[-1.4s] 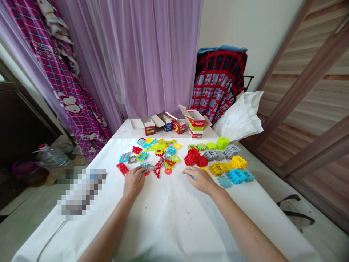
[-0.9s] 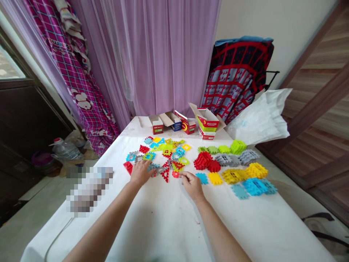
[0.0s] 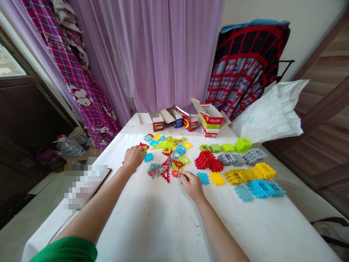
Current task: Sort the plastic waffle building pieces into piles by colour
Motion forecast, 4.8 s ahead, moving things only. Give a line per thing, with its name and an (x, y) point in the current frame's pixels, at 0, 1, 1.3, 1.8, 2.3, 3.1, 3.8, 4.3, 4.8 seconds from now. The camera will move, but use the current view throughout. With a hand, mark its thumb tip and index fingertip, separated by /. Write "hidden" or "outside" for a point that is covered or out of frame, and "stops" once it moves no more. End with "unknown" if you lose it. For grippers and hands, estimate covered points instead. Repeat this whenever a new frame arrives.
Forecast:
blue solid waffle square: (149, 157) (166, 168) (177, 179) (225, 185) (246, 192) (245, 192) (244, 191) (243, 192) (203, 176)
left hand: (146, 152)/(145, 152) (165, 162)/(164, 168) (176, 174)/(173, 178) (160, 180)/(162, 177) (156, 184)/(159, 179) (155, 182)/(156, 177) stops
right hand: (182, 176)/(177, 174) (176, 181)/(179, 165) (179, 187)/(175, 169) (230, 194)/(222, 176) (255, 199)/(244, 185) (216, 191)/(213, 186) (244, 197)/(247, 193) (243, 198)/(248, 193) (203, 181)/(209, 175)

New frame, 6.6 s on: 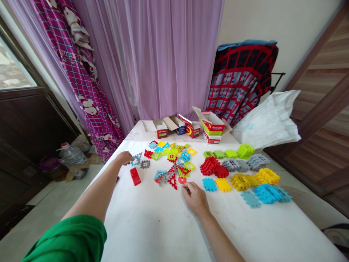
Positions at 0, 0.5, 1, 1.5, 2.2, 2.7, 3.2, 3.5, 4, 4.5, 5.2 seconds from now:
blue open-frame waffle square: (135, 160) (165, 166) (190, 184) (226, 185) (275, 189) (275, 190) (270, 190) stops
blue solid waffle square: hidden hidden hidden hidden hidden hidden (160, 150) (160, 149) (160, 148) (159, 165) (179, 174)
left hand: (135, 160)/(132, 161) (162, 166)/(157, 166) (187, 185)/(182, 181) (182, 183)/(181, 178) (159, 180)/(160, 172) (159, 181)/(159, 173) (157, 178)/(159, 172) (154, 155)/(155, 150) (161, 151)/(158, 144) (159, 161)/(159, 160) (175, 169)/(176, 165)
right hand: (186, 188)/(183, 189) (184, 189)/(184, 179) (193, 191)/(196, 180) (226, 193)/(234, 186) (273, 194)/(282, 192) (270, 194)/(278, 188) (194, 182)/(188, 178) (191, 184)/(184, 181) (190, 183)/(184, 182) (191, 183)/(184, 181) (194, 181)/(189, 178)

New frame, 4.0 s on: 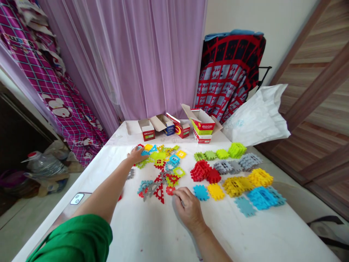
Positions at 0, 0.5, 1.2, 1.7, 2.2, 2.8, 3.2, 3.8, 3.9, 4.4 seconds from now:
blue solid waffle square: (146, 153) (145, 173) (166, 186) (174, 212) (175, 210) (201, 191) stops
grey-blue waffle square: (138, 157) (138, 157) (138, 157) (138, 157) (138, 157) (138, 157) (138, 157) (138, 157) (140, 157) (173, 202)
left hand: (147, 157)/(144, 148) (144, 168)/(145, 167) (161, 181)/(162, 175) (153, 214)/(160, 204) (146, 203)/(150, 197) (146, 204)/(150, 197) (145, 204)/(150, 197) (143, 159)/(137, 155) (143, 159)/(137, 155) (165, 197)/(166, 179)
right hand: (179, 195)/(172, 195) (179, 196)/(172, 194) (182, 193)/(177, 189) (185, 213)/(183, 206) (175, 219)/(179, 208) (201, 197)/(207, 190) (201, 197)/(207, 188) (193, 203)/(188, 199) (193, 203)/(187, 199) (190, 206)/(191, 191)

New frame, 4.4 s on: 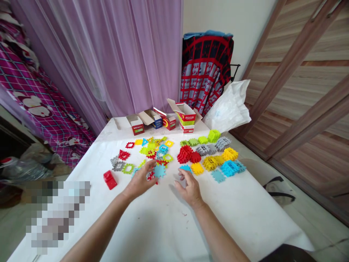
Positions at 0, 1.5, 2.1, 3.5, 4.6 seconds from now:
grey-blue waffle square: (159, 171) (217, 174) stops
blue round-hole waffle piece: (164, 149) (164, 149) (164, 149) (227, 157) (227, 167)
left hand: (155, 177)/(155, 163) (146, 181)/(146, 170) (137, 179)/(136, 171) (126, 175)/(125, 169) (128, 172)/(126, 165)
right hand: (176, 181)/(176, 170) (218, 180)/(223, 176) (200, 181)/(198, 178) (224, 163)/(222, 158) (217, 150)/(214, 149)

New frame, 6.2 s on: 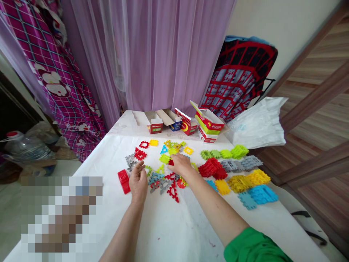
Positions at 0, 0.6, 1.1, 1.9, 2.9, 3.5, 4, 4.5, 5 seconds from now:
lime window waffle square: hidden (175, 176) (173, 178) (176, 180) hidden (243, 145) (240, 150) stops
left hand: (143, 170)/(143, 163) (163, 175)/(163, 171) (173, 183)/(166, 179) (174, 184)/(173, 188) (157, 175)/(156, 175) (158, 176)/(155, 177) (155, 177)/(152, 176) (146, 169)/(146, 170) (146, 168)/(148, 171)
right hand: (169, 165)/(172, 161) (177, 171)/(171, 168) (178, 176)/(177, 173) (182, 187)/(177, 174) (214, 155)/(208, 147) (249, 147)/(241, 140) (251, 149)/(242, 139) (227, 138)/(219, 131) (175, 157)/(170, 152)

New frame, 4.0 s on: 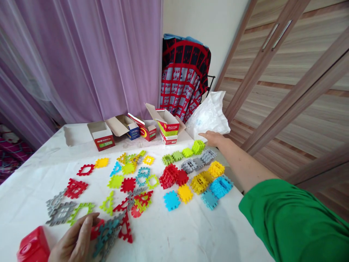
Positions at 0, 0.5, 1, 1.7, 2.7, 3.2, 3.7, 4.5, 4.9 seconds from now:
lime waffle square: (128, 168) (128, 168) (126, 171) (170, 143) (186, 153) stops
lime solid waffle square: (116, 181) (116, 181) (116, 181) (116, 181) (116, 181) (116, 181) (114, 183) (106, 192) (111, 183)
left hand: (91, 224)/(93, 220) (69, 220)/(79, 216) (70, 219)/(82, 217) (74, 217)/(83, 215) (80, 216)/(85, 214) (80, 215)/(86, 214) (77, 214)/(87, 214) (74, 215)/(86, 214) (74, 214)/(85, 213)
right hand: (206, 144)/(198, 135) (180, 140)/(173, 134) (129, 177)/(123, 172) (170, 146)/(167, 140) (191, 149)/(186, 149) (155, 153)/(153, 153) (112, 192)/(117, 182) (101, 199)/(110, 186) (110, 190)/(115, 178)

